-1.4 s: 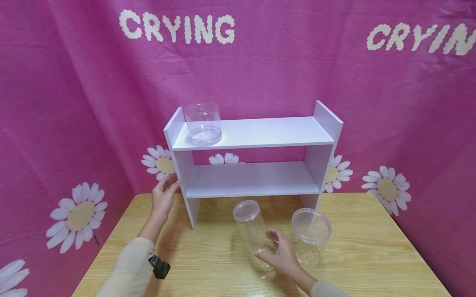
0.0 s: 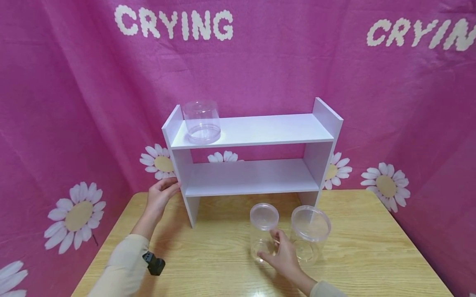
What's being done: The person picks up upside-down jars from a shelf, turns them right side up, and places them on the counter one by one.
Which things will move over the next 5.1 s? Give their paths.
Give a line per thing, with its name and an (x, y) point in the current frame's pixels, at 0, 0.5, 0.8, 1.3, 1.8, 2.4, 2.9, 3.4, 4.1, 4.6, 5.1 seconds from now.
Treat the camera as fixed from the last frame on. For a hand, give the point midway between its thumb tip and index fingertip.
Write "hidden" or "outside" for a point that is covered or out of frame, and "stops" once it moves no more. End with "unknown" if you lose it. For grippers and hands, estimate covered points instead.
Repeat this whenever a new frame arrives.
short clear plastic jar: (202, 122) (202, 122) (202, 122) (202, 122) (202, 122) (202, 122) (202, 122) (202, 121) (208, 126) (217, 151) (237, 177)
right hand: (265, 239) (267, 236) (270, 227) (272, 203) (258, 166) (230, 135) (212, 118) (206, 110) (211, 115) (221, 140) (239, 167)

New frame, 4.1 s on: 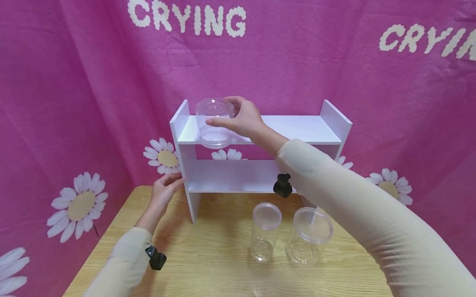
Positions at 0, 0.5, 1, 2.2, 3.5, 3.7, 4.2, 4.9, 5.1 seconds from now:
short clear plastic jar: (216, 123) (223, 148) (242, 176) (252, 183) (234, 196) (236, 199) (239, 202) (240, 191) (237, 193)
left hand: (189, 175) (190, 175) (189, 175) (209, 178) (235, 195) (236, 196) (238, 198) (229, 185) (230, 187)
right hand: (220, 112) (230, 138) (246, 165) (261, 172) (249, 188) (246, 193) (248, 199) (252, 191) (251, 193)

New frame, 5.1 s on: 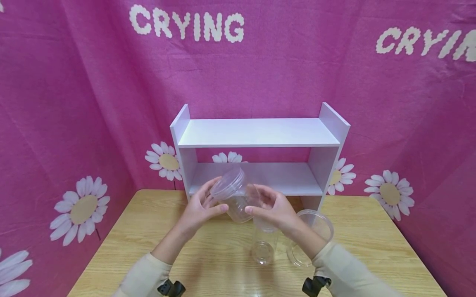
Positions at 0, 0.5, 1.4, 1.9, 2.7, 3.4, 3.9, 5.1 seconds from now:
short clear plastic jar: (237, 196) (232, 199) (220, 212) (220, 232) (224, 243) stops
left hand: (230, 189) (229, 192) (219, 207) (222, 223) (226, 235) stops
right hand: (250, 195) (246, 199) (284, 189) (309, 183) (339, 166) (334, 162) stops

